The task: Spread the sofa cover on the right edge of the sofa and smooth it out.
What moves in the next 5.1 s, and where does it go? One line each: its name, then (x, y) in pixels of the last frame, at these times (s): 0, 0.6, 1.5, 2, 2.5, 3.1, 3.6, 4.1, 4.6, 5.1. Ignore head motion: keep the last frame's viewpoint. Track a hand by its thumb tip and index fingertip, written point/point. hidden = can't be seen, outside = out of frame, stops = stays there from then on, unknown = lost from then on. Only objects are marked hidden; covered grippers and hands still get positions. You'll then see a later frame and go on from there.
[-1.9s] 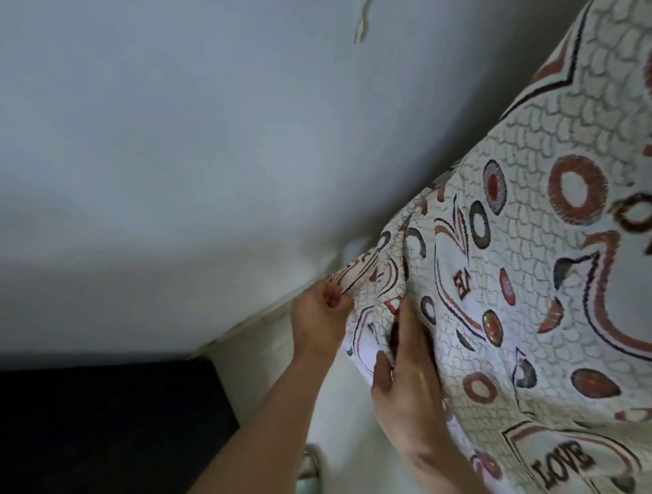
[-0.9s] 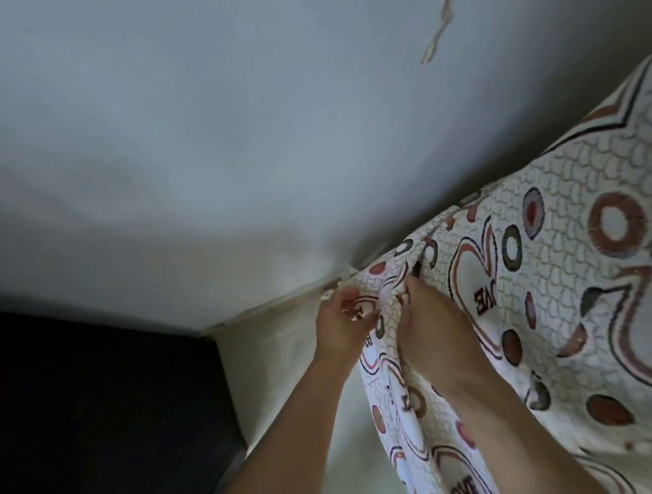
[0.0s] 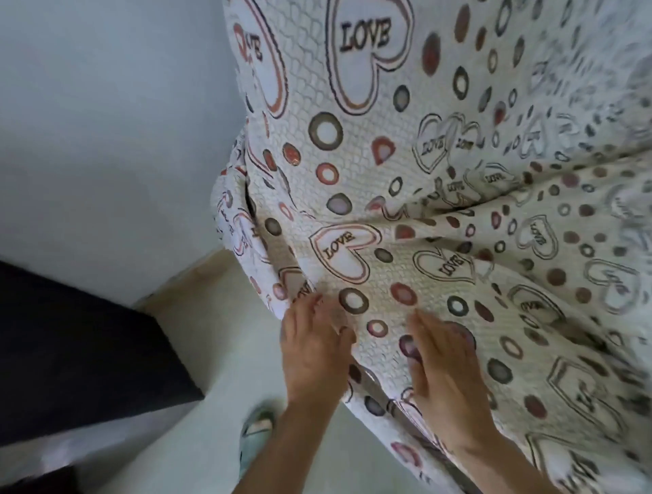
white sofa cover with LOVE hearts and dots: (458, 214) (517, 276) (617, 394) (576, 359) (587, 386) (584, 378) (604, 371) (586, 356) (533, 297) (471, 230)
left hand: (350, 327)/(337, 297) (444, 439)/(450, 432) outside outside outside outside outside outside (522, 412)/(498, 355) (392, 287)/(385, 255)
right hand: (414, 355)/(411, 317) outside/(543, 489) outside outside outside outside outside outside (603, 472)/(595, 424) (413, 293)/(427, 261)

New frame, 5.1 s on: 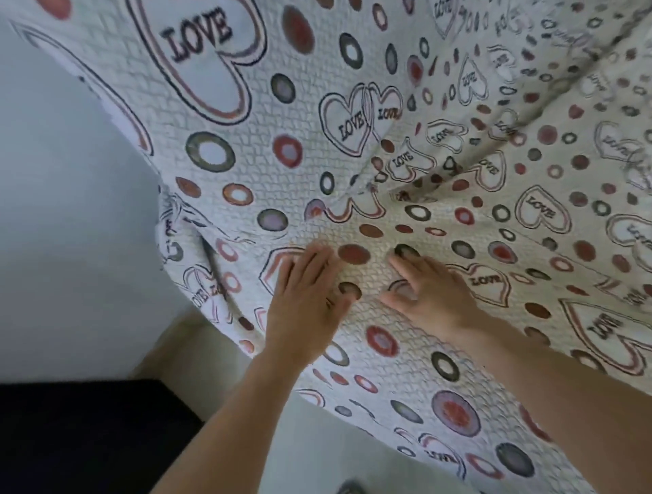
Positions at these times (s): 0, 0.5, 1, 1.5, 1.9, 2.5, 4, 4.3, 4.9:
white sofa cover with LOVE hearts and dots: (418, 204) (325, 181) (262, 178) (226, 183) (225, 194) (208, 201) (217, 211) (226, 215) (226, 248)
left hand: (351, 291)/(340, 258) (222, 266)/(228, 262) (165, 248)/(171, 240) (160, 248)/(163, 237) (163, 254)/(155, 247) (156, 256)/(153, 255) (173, 264)/(164, 266) (178, 263)/(179, 265) (176, 263)/(175, 262)
right hand: (380, 289)/(387, 249) (304, 290)/(258, 278) (217, 279)/(214, 257) (175, 257)/(166, 233) (177, 246)/(170, 235) (188, 246)/(166, 233) (194, 255)/(166, 245) (187, 263)/(167, 249) (161, 244)/(163, 253)

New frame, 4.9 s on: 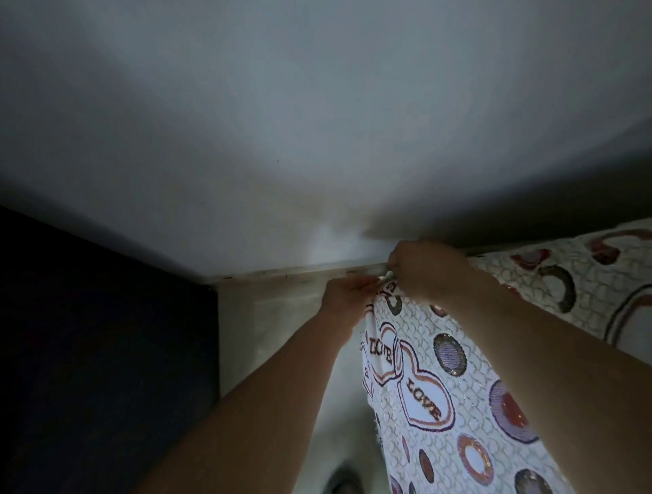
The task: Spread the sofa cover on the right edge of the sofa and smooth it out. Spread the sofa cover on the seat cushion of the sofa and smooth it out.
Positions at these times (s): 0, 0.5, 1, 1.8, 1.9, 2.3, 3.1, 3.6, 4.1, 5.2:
white sofa cover with LOVE hearts and dots: (489, 377) (525, 359) (501, 364) (492, 360) (499, 356) (509, 361) (575, 431) outside outside outside
left hand: (387, 286)/(386, 282) (375, 301)/(376, 293) (374, 297)/(371, 300) (365, 300)/(379, 299) (364, 310)/(374, 307) (370, 316)/(374, 321) (378, 397)/(387, 391) outside outside outside
right hand: (408, 268)/(393, 271) (372, 358)/(364, 318) (359, 310)/(361, 312) (363, 316)/(365, 310) (364, 331)/(367, 325) (370, 370)/(369, 369) (393, 455)/(385, 451) outside outside outside

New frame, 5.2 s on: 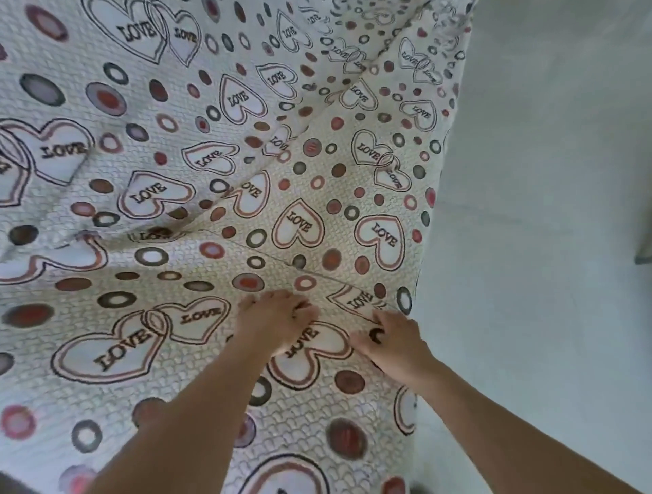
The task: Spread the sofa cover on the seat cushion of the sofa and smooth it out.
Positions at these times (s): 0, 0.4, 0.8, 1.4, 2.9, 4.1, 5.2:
white sofa cover with LOVE hearts and dots: (234, 219) (245, 237) (252, 225) (215, 168) (211, 177) (186, 185) (203, 264)
left hand: (313, 307)/(309, 299) (300, 310)/(294, 301) (310, 298)/(289, 280) (298, 274)/(283, 261) (201, 229)/(213, 242) (204, 212)/(205, 219) (220, 273)/(211, 275)
right hand: (349, 334)/(366, 327) (345, 330)/(363, 336) (342, 320)/(345, 293) (298, 236)/(281, 227) (266, 176)/(248, 178) (220, 158)/(212, 158) (154, 261)/(149, 277)

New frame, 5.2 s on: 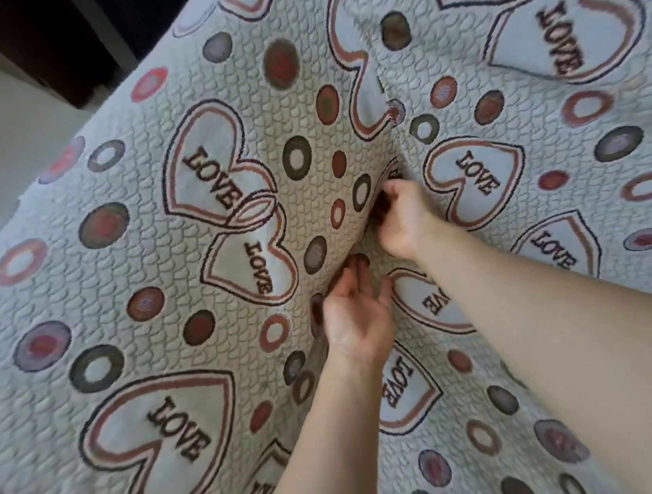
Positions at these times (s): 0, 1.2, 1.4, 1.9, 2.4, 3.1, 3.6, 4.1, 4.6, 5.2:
white sofa cover with LOVE hearts and dots: (372, 250) (323, 302) (272, 378) (287, 404) (295, 407) (266, 432) (144, 445) (18, 466) (29, 427) (31, 412)
left hand: (354, 276)/(357, 259) outside/(220, 473) outside outside outside outside outside outside outside outside
right hand: (378, 188)/(359, 184) (232, 331)/(261, 283) (178, 422)/(183, 360) outside outside outside outside outside outside outside

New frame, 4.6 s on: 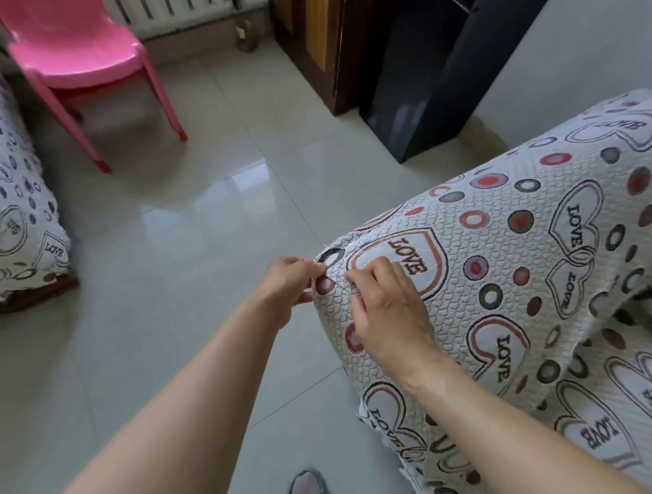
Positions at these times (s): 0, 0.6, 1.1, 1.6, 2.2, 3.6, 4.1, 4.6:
white sofa cover with LOVE hearts and dots: (520, 300) (485, 294) (469, 280) (461, 285) (431, 277) (542, 387) (587, 366) (590, 350)
left hand: (325, 266)/(323, 270) (322, 250)/(318, 252) (314, 262)/(320, 262) (333, 271)/(327, 265) (323, 277)/(326, 283) (402, 414)/(383, 404) (527, 465)/(510, 443) (543, 431)/(533, 411)
right hand: (359, 296)/(351, 276) (342, 268)/(339, 262) (345, 270)/(339, 260) (344, 267)/(334, 257) (331, 279)/(326, 265) (459, 431)/(439, 385) (579, 433)/(562, 407) (552, 381)/(544, 375)

